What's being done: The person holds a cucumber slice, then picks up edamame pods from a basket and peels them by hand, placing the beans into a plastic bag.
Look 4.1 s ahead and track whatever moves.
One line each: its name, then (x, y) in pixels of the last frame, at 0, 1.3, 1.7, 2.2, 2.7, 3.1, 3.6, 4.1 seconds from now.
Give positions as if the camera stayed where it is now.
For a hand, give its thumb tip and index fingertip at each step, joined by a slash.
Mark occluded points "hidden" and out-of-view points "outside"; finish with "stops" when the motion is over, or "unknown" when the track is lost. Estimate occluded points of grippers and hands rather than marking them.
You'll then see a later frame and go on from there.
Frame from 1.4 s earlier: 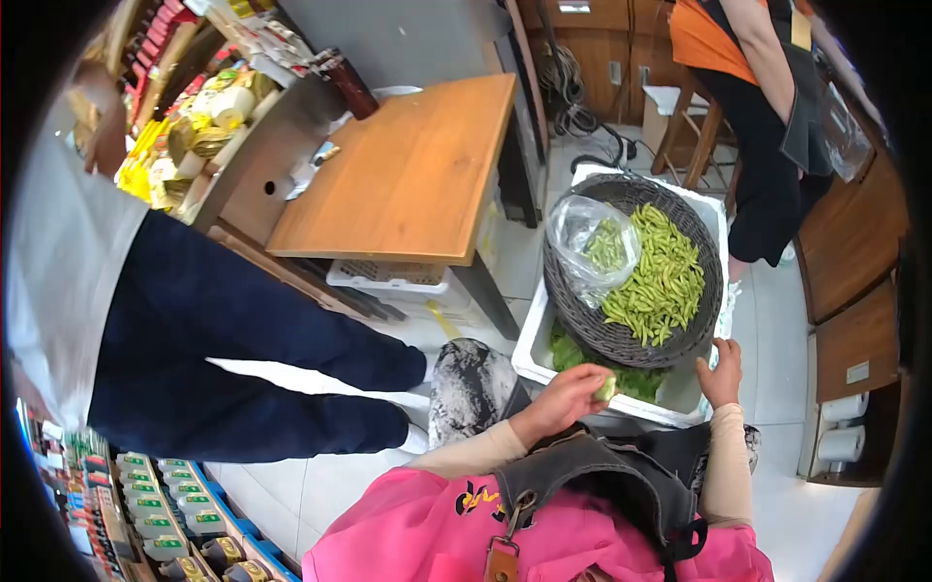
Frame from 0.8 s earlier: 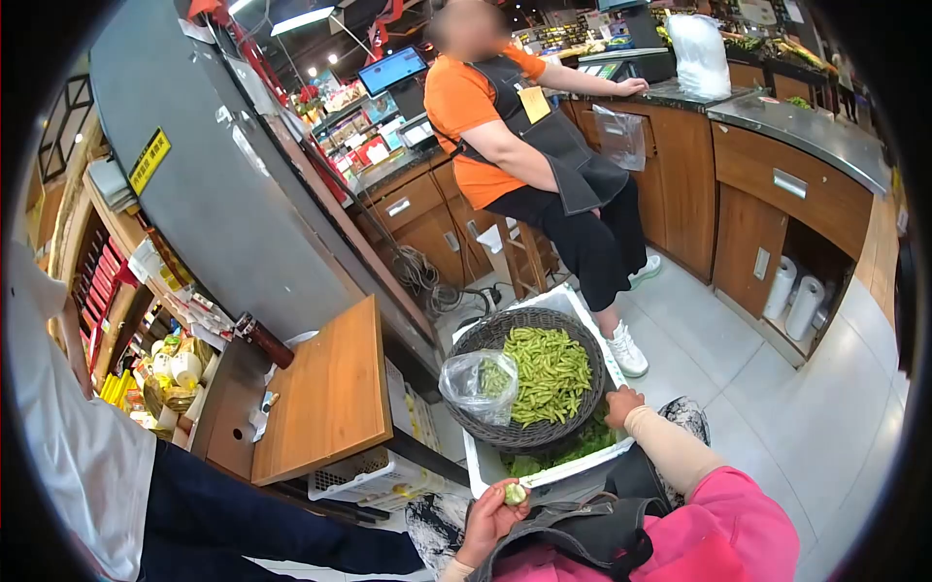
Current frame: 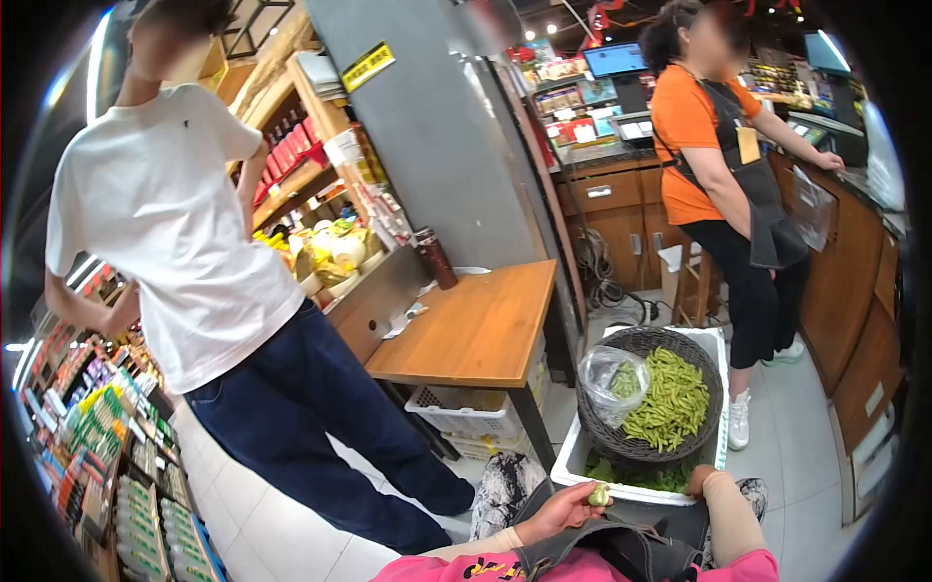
bitten cucumber piece: (599, 496) (624, 511) (623, 511) (625, 513) (623, 507) (629, 491) (651, 382) (636, 333)
left hand: (590, 485)/(607, 488) (619, 496)/(632, 505) (618, 497)/(633, 507) (619, 498)/(633, 508) (615, 492)/(629, 506) (624, 478)/(637, 492) (639, 368)/(655, 372) (625, 325)/(646, 328)
right hand: (686, 496)/(696, 490) (685, 502)/(694, 495) (690, 500)/(695, 494) (692, 500)/(696, 496) (691, 501)/(697, 495) (691, 501)/(696, 496) (665, 441)/(668, 437) (643, 435)/(644, 431)

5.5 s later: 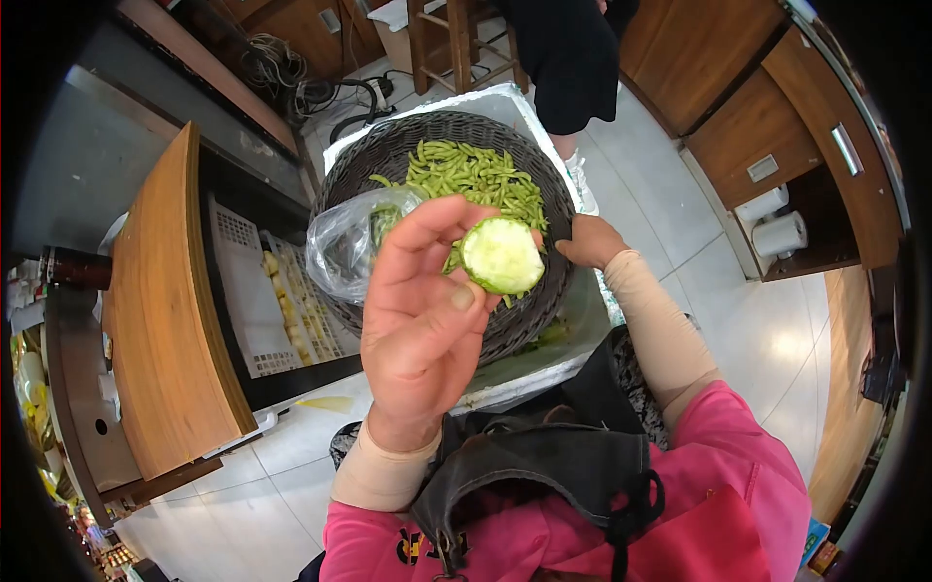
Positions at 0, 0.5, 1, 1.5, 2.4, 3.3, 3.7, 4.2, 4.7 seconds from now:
bitten cucumber piece: (502, 256) (576, 495) hidden hidden hidden hidden hidden hidden hidden
green edamame pod: hidden hidden hidden hidden hidden hidden (473, 233) (489, 287) (491, 279)
left hand: (466, 289)/(448, 191) (510, 491)/(544, 446) outside outside (403, 406)/(408, 383) (359, 295)/(327, 267) (356, 275)/(336, 255) (487, 298)/(480, 284) (497, 294)/(493, 289)
right hand: (563, 245)/(577, 234) (556, 249)/(570, 238) (555, 249)/(571, 236) (553, 249)/(569, 234) (551, 250)/(559, 229) (449, 226)/(454, 216) (470, 232)/(475, 231) (494, 282)/(491, 283) (495, 275)/(488, 272)

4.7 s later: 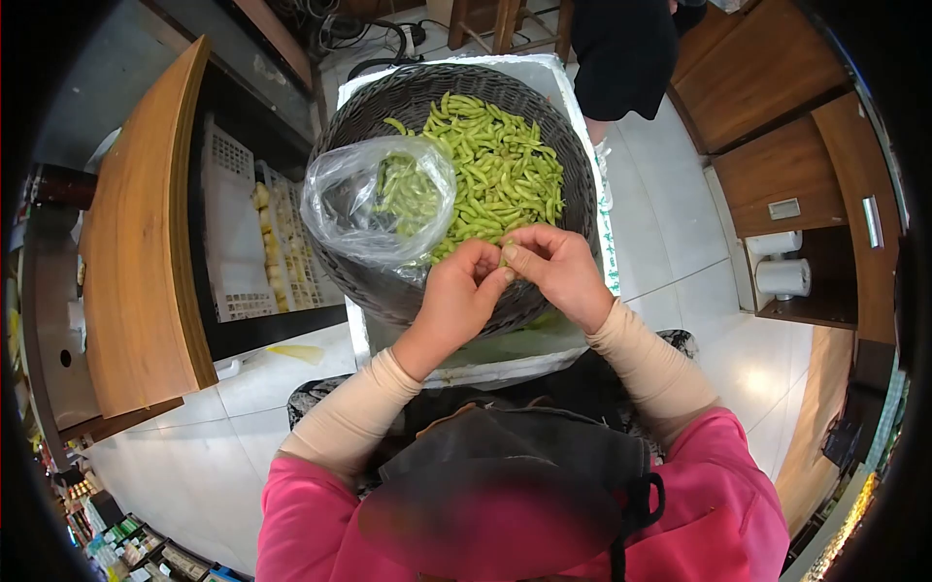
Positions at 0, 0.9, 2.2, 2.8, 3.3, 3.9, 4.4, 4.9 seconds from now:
green edamame pod: (502, 255) (497, 265) (494, 268) (495, 259) (496, 276) (490, 259) stops
left hand: (505, 272)/(502, 265) (507, 277)/(510, 281) (496, 282)/(497, 282) (491, 268)/(504, 276) (492, 279)/(503, 291) (487, 263)/(489, 264) (488, 274)/(488, 266) (494, 264)/(500, 269)
right hand: (510, 251)/(501, 246) (505, 263)/(508, 266) (500, 271)/(505, 270) (506, 256)/(501, 257) (507, 279)/(502, 268) (496, 254)/(495, 250) (499, 257)/(498, 255) (500, 248)/(499, 254)

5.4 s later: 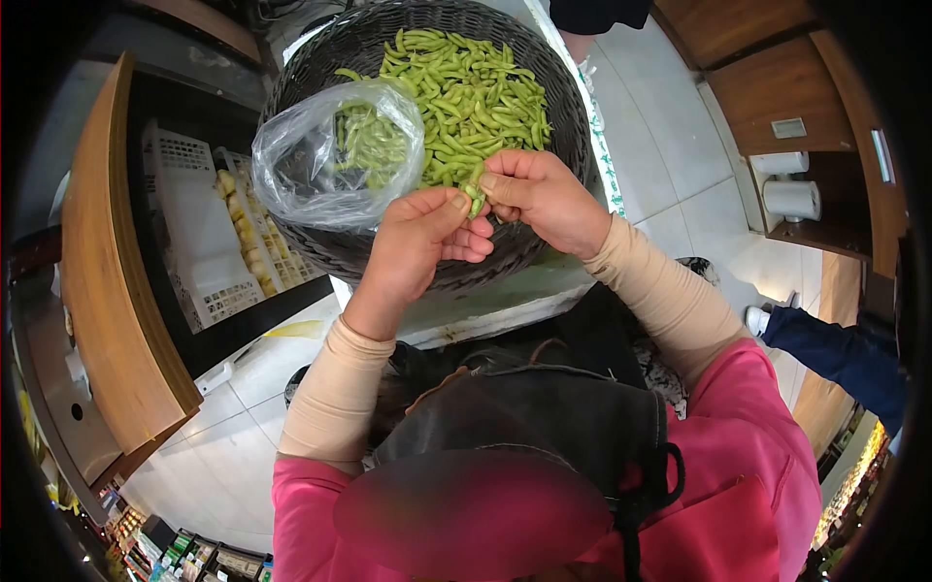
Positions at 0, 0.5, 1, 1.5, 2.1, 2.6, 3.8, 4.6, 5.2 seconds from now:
green edamame pod: (475, 196) (474, 205) (478, 196) (465, 182) (529, 275) (525, 352) (512, 371) (435, 272) hidden
left hand: (461, 193)/(477, 208) (458, 197)/(469, 209) (468, 202)/(472, 199) (453, 199)/(461, 195) (518, 278)/(519, 287) (503, 355)/(505, 357) (390, 331)/(386, 308) (394, 349)/(384, 338) (299, 389)/(313, 368)
right hand: (485, 179)/(480, 189) (473, 193)/(470, 189) (487, 202)/(463, 168) (477, 194)/(475, 196) (521, 286)/(529, 267) (521, 363)/(519, 344) (513, 386)/(506, 367) (414, 252)/(412, 255) unknown

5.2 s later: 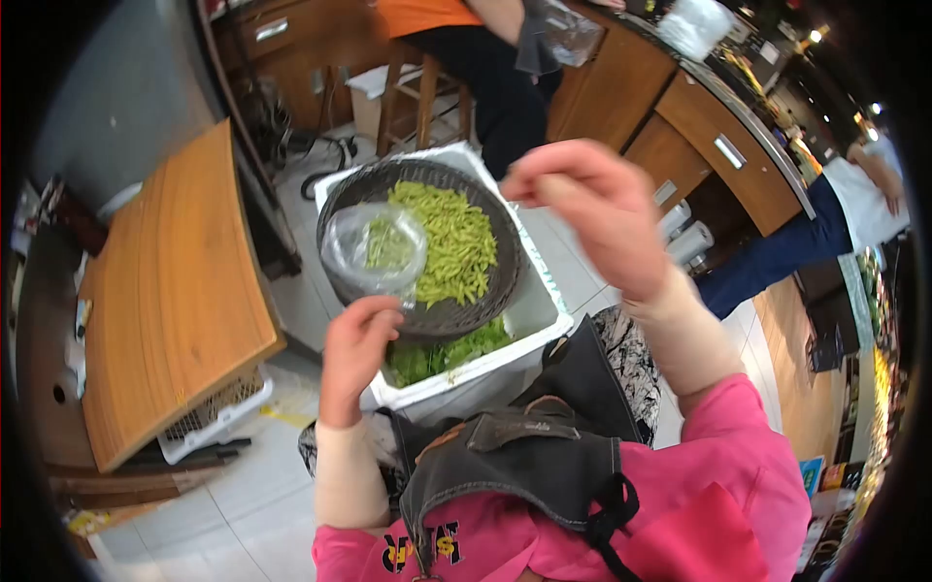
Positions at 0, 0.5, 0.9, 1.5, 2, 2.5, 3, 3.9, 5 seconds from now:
right hand: (546, 189)/(526, 172) (894, 311)/(893, 294) (876, 364)/(876, 353) (867, 324)/(866, 315) (849, 300)/(849, 292) (847, 283)/(846, 276) unknown

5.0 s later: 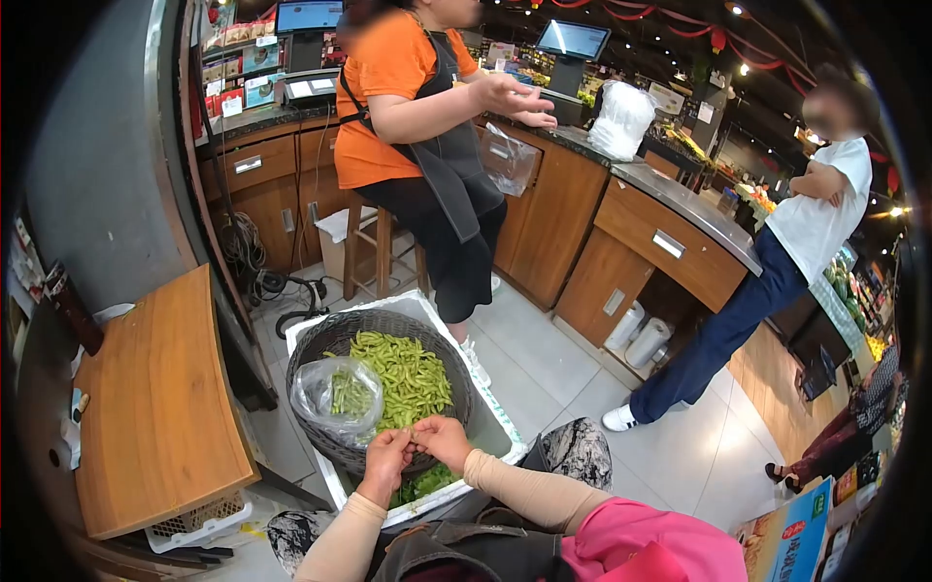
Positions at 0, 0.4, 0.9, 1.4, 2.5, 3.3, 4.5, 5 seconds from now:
green edamame pod: (409, 435) (418, 435) (430, 441) (446, 443) (446, 444) (453, 449) (455, 455) (458, 459)
left hand: (404, 430)/(407, 437) (416, 442)/(416, 444) (437, 446)/(432, 452) (449, 455)/(451, 458) (452, 455)/(448, 462) (446, 450)/(456, 456) (453, 460)/(455, 463) (453, 465)/(455, 467)
right hand: (413, 433)/(411, 430) (422, 439)/(419, 433) (435, 434)/(436, 437) (450, 437)/(446, 441) (445, 442)/(447, 449) (453, 441)/(450, 447) (457, 443)/(454, 447) (463, 457)/(456, 462)

